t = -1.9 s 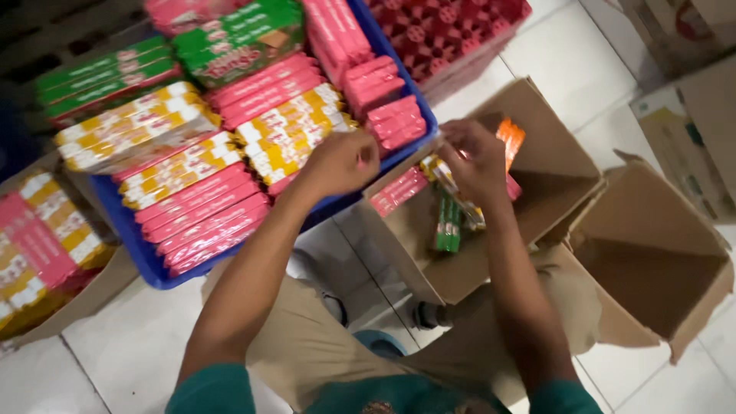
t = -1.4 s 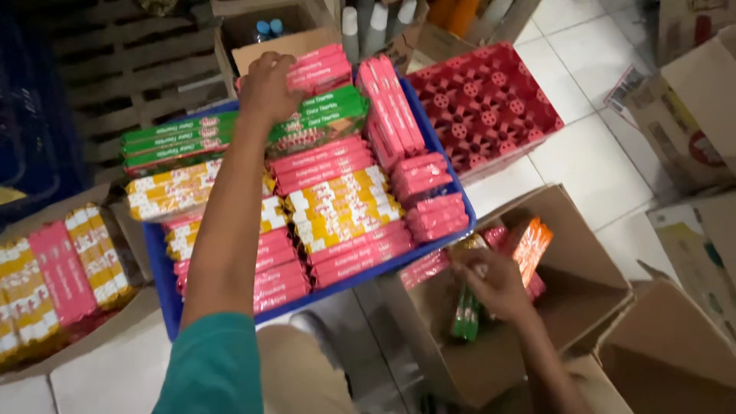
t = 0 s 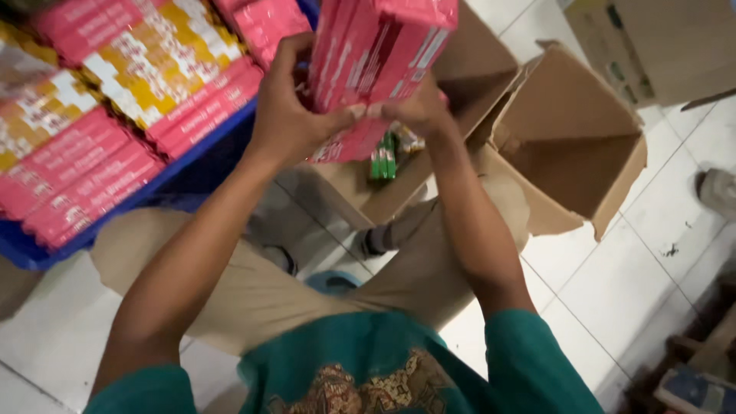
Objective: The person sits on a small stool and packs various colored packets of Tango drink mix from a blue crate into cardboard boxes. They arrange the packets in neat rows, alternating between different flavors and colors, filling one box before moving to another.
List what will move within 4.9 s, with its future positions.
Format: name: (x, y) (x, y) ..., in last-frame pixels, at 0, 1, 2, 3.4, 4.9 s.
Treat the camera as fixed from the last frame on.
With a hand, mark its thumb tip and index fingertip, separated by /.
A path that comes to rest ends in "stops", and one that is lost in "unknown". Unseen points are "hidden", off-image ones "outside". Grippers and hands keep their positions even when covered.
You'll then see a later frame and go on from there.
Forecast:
bundle of pink Tango packets: (374, 69) (339, 148) (341, 139) stops
bundle of green Tango packets: (383, 156) (383, 156) (383, 156) (383, 143) (359, 159)
bundle of orange Tango packets: (380, 27) (380, 27) (405, 82) (431, 80) (431, 80)
left hand: (366, 108)/(325, 42) (283, 174)/(302, 155) (300, 164)/(301, 156) (306, 163)/(305, 157) (297, 167)/(299, 158)
right hand: (367, 111)/(366, 74) (347, 157)/(331, 142) (405, 70)/(396, 61) (368, 157)/(364, 159) (356, 138)/(383, 133)

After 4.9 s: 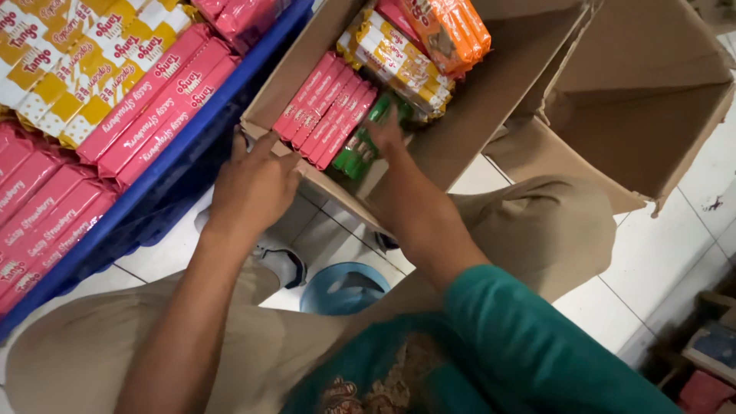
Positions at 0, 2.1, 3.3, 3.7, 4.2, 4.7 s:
bundle of orange Tango packets: (449, 29) (431, 27) (394, 161) (394, 162) (390, 164) (388, 168)
left hand: (295, 176)/(296, 162) (307, 167)/(302, 167) stops
right hand: (360, 112)/(392, 100) (435, 40)/(453, 20) (392, 166)/(369, 160) (396, 163)/(409, 138) (392, 171)/(394, 123) (390, 186)/(380, 141)

